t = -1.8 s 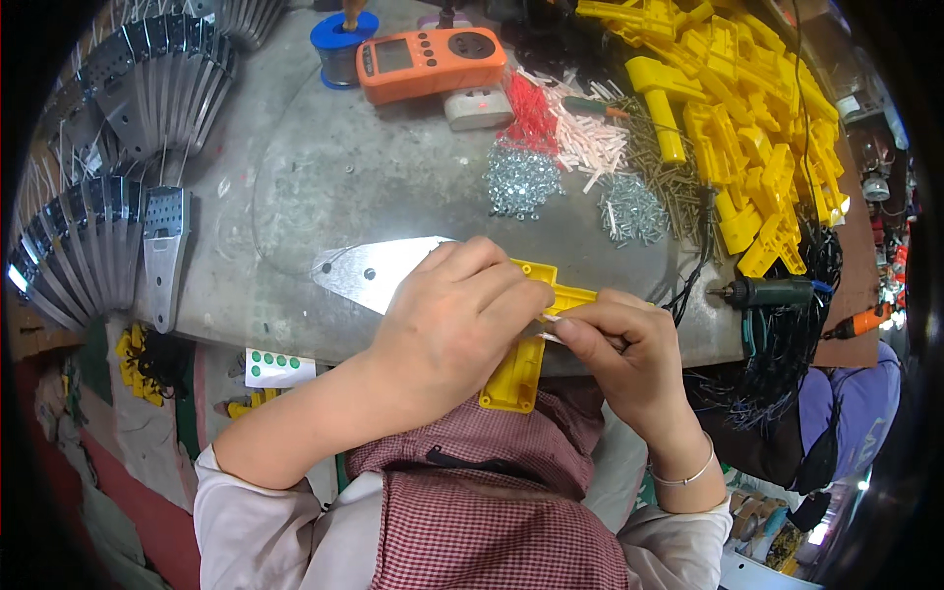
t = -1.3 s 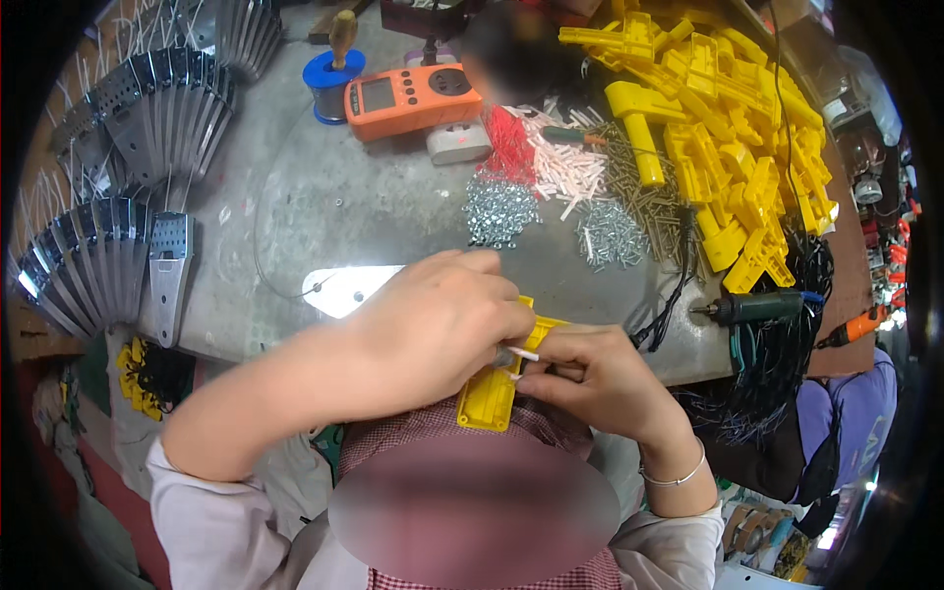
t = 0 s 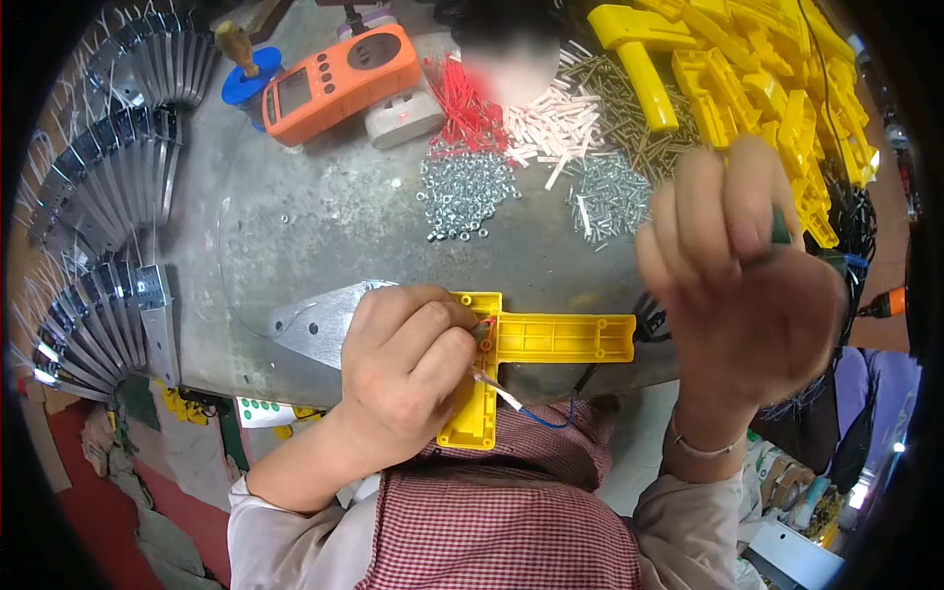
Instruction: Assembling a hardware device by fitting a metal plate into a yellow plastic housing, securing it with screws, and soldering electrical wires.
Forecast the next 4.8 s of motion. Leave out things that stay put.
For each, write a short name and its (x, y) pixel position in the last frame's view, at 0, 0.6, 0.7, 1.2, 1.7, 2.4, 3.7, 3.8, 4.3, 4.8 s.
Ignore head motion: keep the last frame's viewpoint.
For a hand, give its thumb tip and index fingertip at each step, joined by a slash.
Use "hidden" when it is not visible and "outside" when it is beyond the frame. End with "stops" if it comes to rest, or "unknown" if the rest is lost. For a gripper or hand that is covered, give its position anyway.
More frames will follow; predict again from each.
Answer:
yellow housing with metal heating plate: (472, 339) (471, 349) (473, 345) (450, 335) (450, 335) (448, 334) (460, 343) (463, 345) (462, 339) (444, 341)
green and orange hand screwdriver: (777, 229) (508, 333) (496, 326) hidden hidden (551, 65) stops
black power cord with plug: (649, 317) (649, 317) (649, 317) (649, 317) (649, 317) (649, 317) (695, 352) (680, 350) (720, 302) (706, 288)
left hand: (451, 348)/(455, 351) (466, 368)/(464, 344) (468, 364)/(465, 340) (714, 372)/(737, 283) (538, 465)/(527, 357) (480, 431)/(490, 390) (475, 398)/(525, 355) (470, 396)/(546, 370) (470, 395)/(514, 344) (468, 405)/(502, 349)
right hand: (810, 242)/(759, 266) (743, 310)/(630, 410) (610, 329)/(598, 391) (495, 347)/(514, 372) (576, 82)/(568, 57) (542, 353)/(514, 337) (667, 375)/(671, 345) (650, 366)/(656, 338) (632, 353)/(636, 332) (789, 228)/(791, 206)

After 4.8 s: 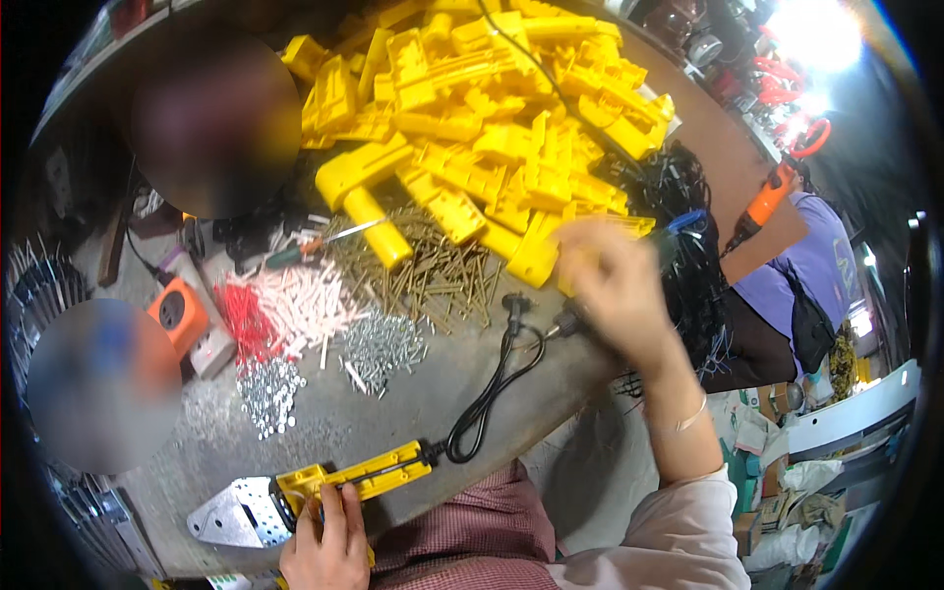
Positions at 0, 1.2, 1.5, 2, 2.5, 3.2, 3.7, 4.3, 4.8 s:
yellow housing with metal heating plate: (307, 497) (310, 497) (304, 495) (286, 512) (272, 510) (263, 502) (267, 499) (273, 507) (304, 494)
yellow plastic housing cover: hidden (473, 491) (383, 489) (344, 506) (326, 516) (318, 503) (317, 492) (320, 505) (360, 489)
left hand: (357, 534)/(349, 489) (364, 523)/(358, 484) (372, 557)/(364, 528) (376, 560)/(375, 541) (363, 575)/(342, 546) (348, 556)/(308, 530) (335, 533)/(292, 507) (359, 574)/(344, 543) (399, 560)/(387, 523)
right hand: (567, 264)/(562, 241) (403, 466)/(415, 450) (371, 489)/(366, 436) (375, 500)/(343, 474) (356, 477)/(385, 466) (327, 443)/(373, 461) (329, 429)/(376, 457) (329, 457)/(362, 448) (417, 351)/(412, 322)

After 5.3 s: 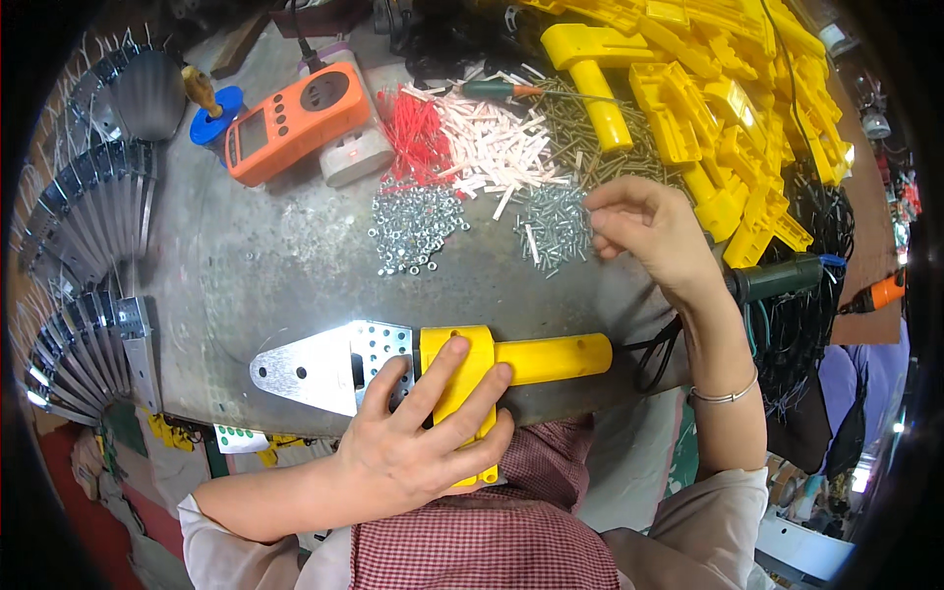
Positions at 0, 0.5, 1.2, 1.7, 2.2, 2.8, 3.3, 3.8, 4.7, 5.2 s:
small silver screws: (588, 206) (467, 317) (469, 320) (465, 330) (487, 313) (597, 329) (593, 382) (587, 372) hidden hidden
left hand: (475, 456)/(491, 425) (478, 455)/(499, 429) (483, 454)/(507, 426) (486, 455)/(507, 423) (481, 455)/(507, 425) (471, 454)/(493, 422) (471, 449)/(495, 425) (489, 465)/(497, 417) (485, 481)/(509, 403) (438, 461)/(501, 393)
right hand: (595, 221)/(586, 209) (474, 307)/(461, 295) (482, 328)/(470, 318) (469, 335)/(453, 322) (496, 331)/(482, 315) (595, 343)/(591, 331) (589, 392)/(595, 376) (592, 375)/(597, 362) (497, 489)/(499, 470) (453, 517)/(434, 497)

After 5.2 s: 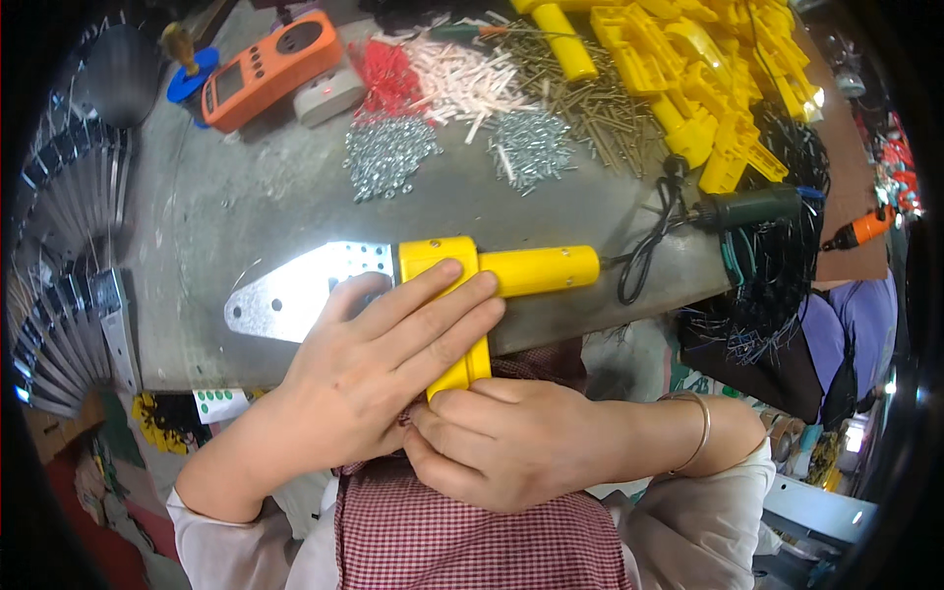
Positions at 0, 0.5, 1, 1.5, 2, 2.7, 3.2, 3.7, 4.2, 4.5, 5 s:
yellow housing with metal heating plate: (391, 280) (391, 278) (395, 282) (413, 279) (421, 282) (438, 280) (431, 282) (397, 288) (409, 306) (403, 295) (410, 304)
yellow plastic housing cover: (454, 288) (459, 281) (477, 299) (470, 306) (490, 310) (493, 295) (489, 305) (457, 274) (452, 294) (441, 285) (447, 290)
dark green electric screwdriver: (749, 208) (749, 208) (749, 208) (749, 208) (749, 208) (749, 208) (746, 208) (806, 241) (740, 218) (734, 197) (725, 269)
long brass bolts: hidden hidden (591, 150) (514, 240) hidden hidden hidden hidden hidden hidden hidden
left hand: (428, 397)/(488, 306) (458, 409)/(498, 302) (455, 318)/(497, 275) (473, 262)/(478, 228) (489, 267)/(541, 234) (477, 258)/(516, 240) (476, 277)/(500, 255) (524, 292)/(526, 274) (550, 298)/(544, 272) (544, 297)/(543, 264) (544, 289)/(543, 278)
right hand: (451, 459)/(428, 436) (621, 159)/(629, 155) (599, 151)/(609, 151) (524, 274)/(533, 248) (514, 307)/(524, 279) (466, 346)/(477, 298) (716, 203)/(764, 216) (859, 242)/(825, 156) (785, 363)/(761, 194) (829, 263)/(753, 116) (818, 399)/(805, 237)

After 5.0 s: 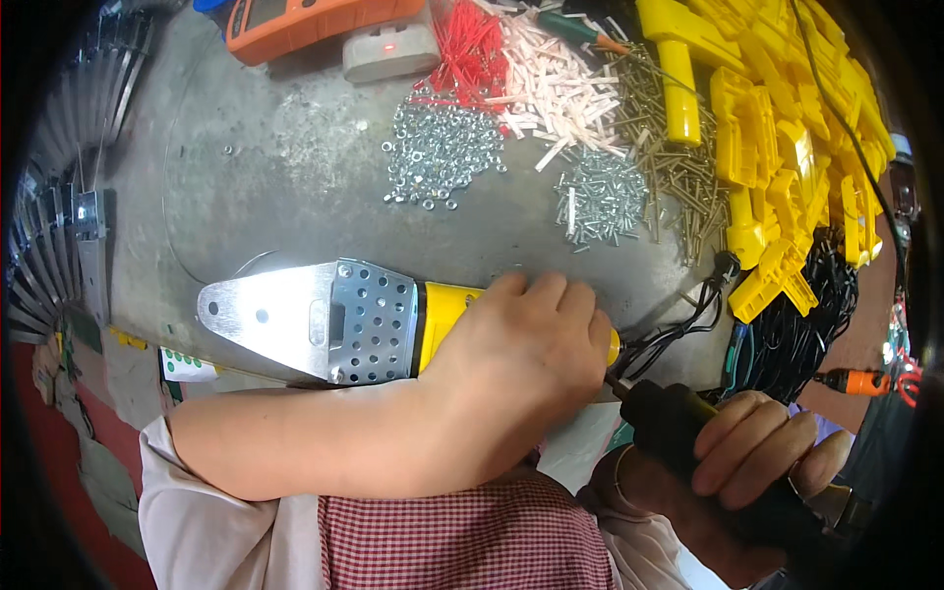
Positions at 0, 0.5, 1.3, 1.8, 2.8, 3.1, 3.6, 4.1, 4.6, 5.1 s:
yellow housing with metal heating plate: (413, 324) (437, 319) (449, 225) (462, 215) (409, 310) (402, 334) (389, 334) (393, 334) (383, 326) (392, 326)
yellow plastic housing cover: (457, 322) (484, 317) (545, 245) (549, 232) (478, 334) (460, 343) (450, 348) stops
dark green electric screwdriver: (737, 472) (753, 462) outside (662, 583) (777, 432) (719, 328) (699, 328) (703, 367) (678, 385) (667, 385)
left hand: (557, 356)/(561, 346) (555, 381)/(562, 353) (487, 358)/(545, 319) (489, 384)/(541, 317) (429, 475)/(460, 388) (380, 377)/(402, 278) (384, 377)/(385, 286) (385, 373)/(389, 278) (390, 374)/(381, 274) (392, 377)/(386, 276)
right hand: outside/(809, 469) (750, 555)/(820, 407) outside unknown

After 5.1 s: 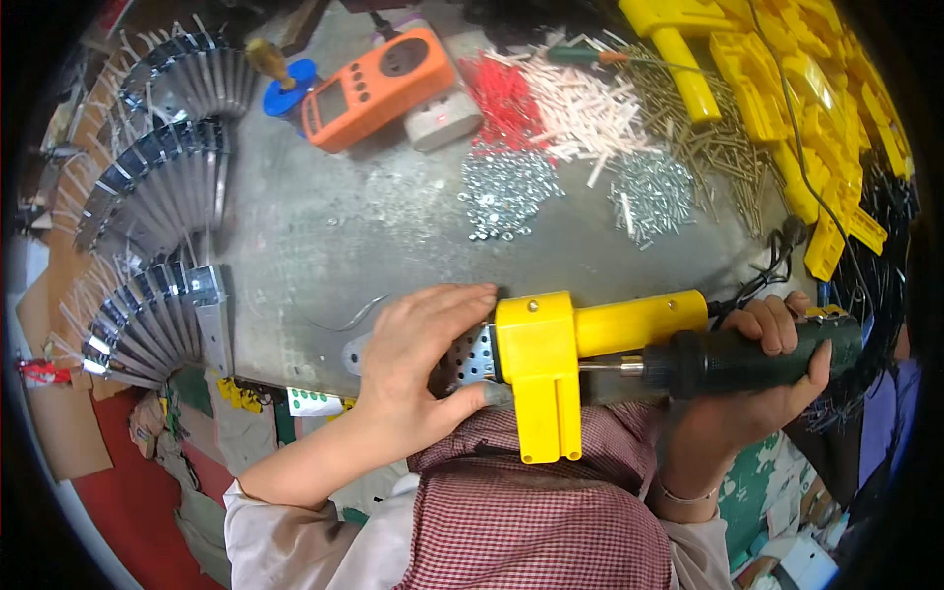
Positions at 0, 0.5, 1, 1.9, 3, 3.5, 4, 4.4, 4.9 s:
dark green electric screwdriver: (749, 358) (749, 357) (752, 357) (755, 361) (749, 363) (757, 361) (780, 320) (767, 304) (760, 299)
left hand: (498, 387)/(482, 302) (458, 245)/(461, 235) (480, 387)/(473, 382) (469, 384)/(480, 362) (462, 390)/(474, 369) (464, 387)/(475, 363) (455, 194)/(454, 187) (467, 347)/(459, 333) (462, 350)/(467, 322)
right hand: (827, 346)/(805, 306) (825, 347)/(805, 303) (825, 351)/(808, 307) (828, 349)/(806, 305) (836, 340)/(812, 306) (839, 342)/(815, 300) (859, 312)/(836, 262) (844, 286)/(816, 242) (836, 260)/(802, 232)

